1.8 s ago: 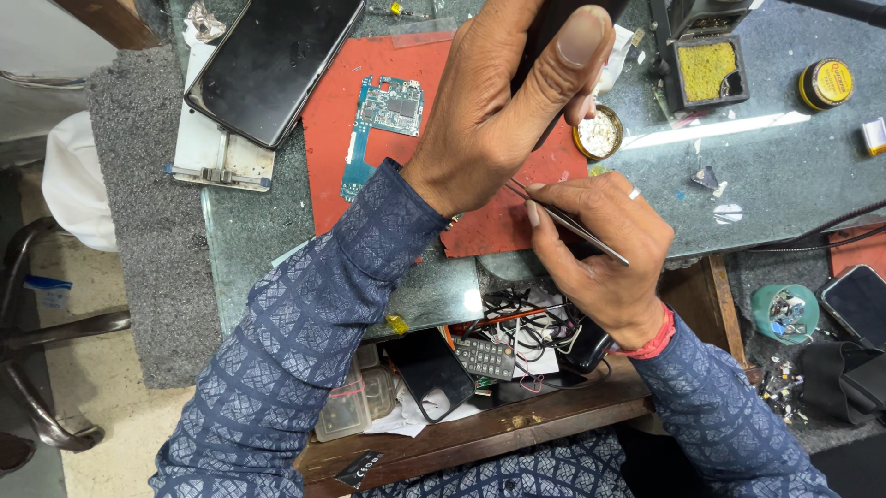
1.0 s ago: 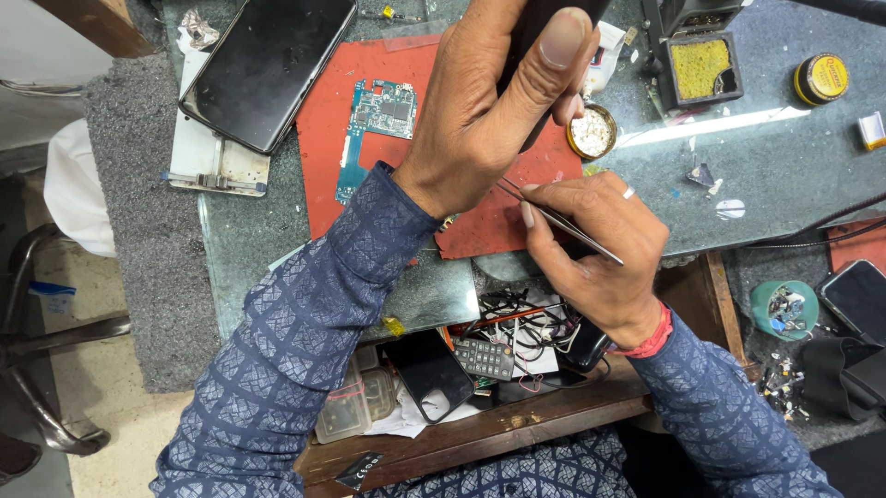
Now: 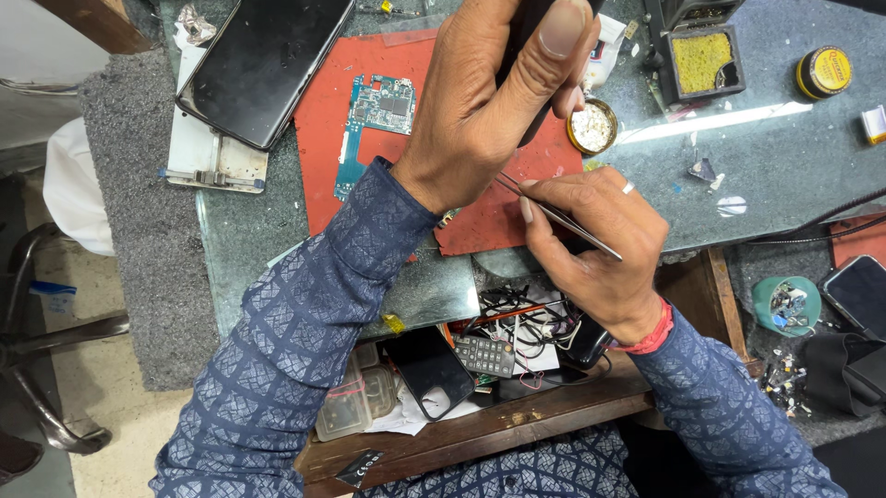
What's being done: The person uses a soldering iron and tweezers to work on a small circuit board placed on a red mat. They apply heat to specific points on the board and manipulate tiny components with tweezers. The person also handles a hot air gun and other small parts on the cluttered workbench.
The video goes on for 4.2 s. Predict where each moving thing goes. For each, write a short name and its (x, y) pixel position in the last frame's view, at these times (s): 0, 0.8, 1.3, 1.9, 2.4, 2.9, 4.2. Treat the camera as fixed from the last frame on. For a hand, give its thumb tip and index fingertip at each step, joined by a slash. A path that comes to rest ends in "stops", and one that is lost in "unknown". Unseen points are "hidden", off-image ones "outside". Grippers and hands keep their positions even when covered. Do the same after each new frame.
left hand: (563, 30)/(570, 55) (561, 37)/(562, 76) (564, 34)/(560, 74) (568, 39)/(568, 65) stops

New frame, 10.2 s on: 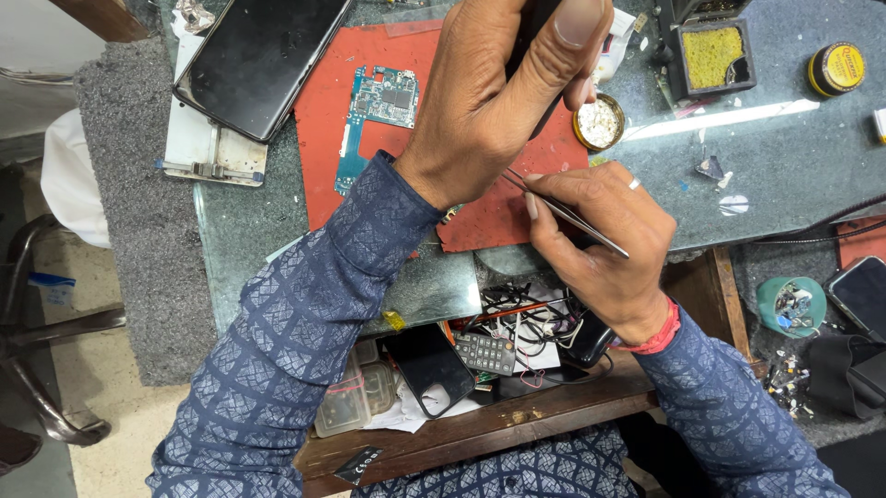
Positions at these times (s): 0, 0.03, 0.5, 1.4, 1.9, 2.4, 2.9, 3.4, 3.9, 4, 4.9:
left hand: (576, 27)/(581, 53) (575, 28)/(581, 54) (576, 29)/(584, 48) (574, 25)/(582, 46) (575, 25)/(582, 45) (573, 25)/(580, 48) (577, 25)/(583, 41) (577, 26)/(583, 41) (575, 20)/(577, 42) (574, 16)/(572, 41) (579, 15)/(577, 32)

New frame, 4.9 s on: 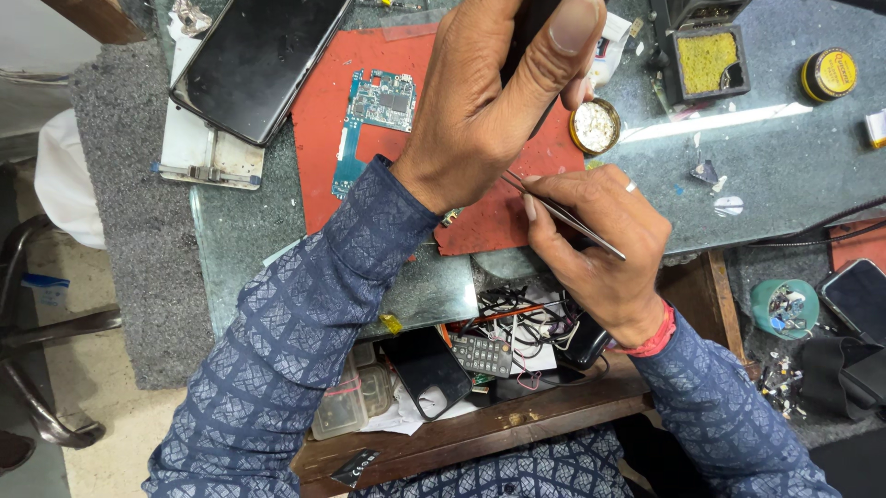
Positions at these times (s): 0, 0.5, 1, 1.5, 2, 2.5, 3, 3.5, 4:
black hot air gun handle: (532, 22) (534, 14) (538, 3) (540, 1) outside outside outside outside outside
left hand: (576, 30)/(574, 44) (574, 26)/(580, 29) (574, 26)/outside (574, 26)/outside (565, 31)/outside (564, 30)/outside (579, 20)/outside (578, 23)/outside (551, 17)/outside
right hand: (531, 196)/(536, 185) (532, 196)/(539, 183) (536, 194)/(540, 183) (532, 196)/(536, 183) (532, 195)/(534, 179) (540, 192)/(541, 179) (542, 194)/(544, 183) (557, 198)/(548, 189) (547, 200)/(550, 190)

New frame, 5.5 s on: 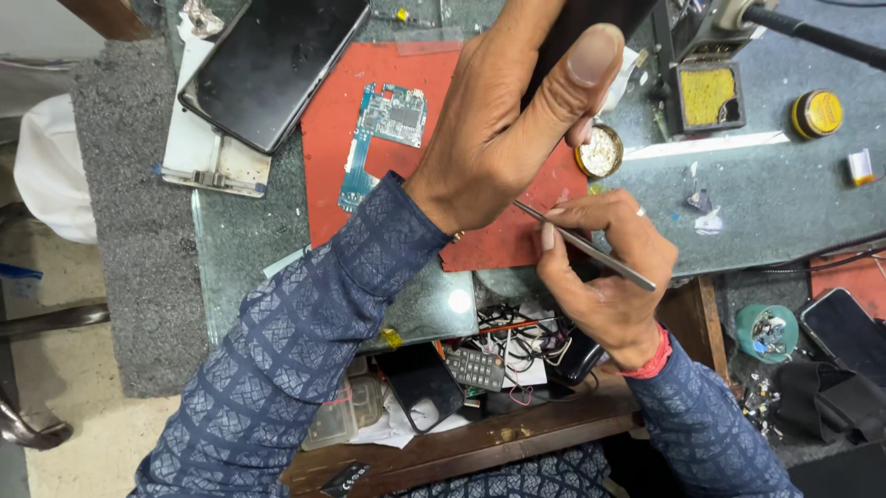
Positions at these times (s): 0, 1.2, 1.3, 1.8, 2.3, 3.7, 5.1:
black hot air gun handle: (570, 28) (566, 34) (563, 36) stops
left hand: (570, 78)/outside (574, 76)/(615, 38) (575, 77)/(615, 40) (586, 69)/(605, 53) (584, 60)/(596, 64) (586, 60)/(594, 68) (590, 60)/(603, 57)
right hand: (549, 225)/(563, 218) (544, 228)/(547, 218) (543, 228)/(546, 218) (544, 226)/(546, 217) (542, 226)/(541, 215) (540, 226)/(540, 215) (566, 222)/(574, 216)

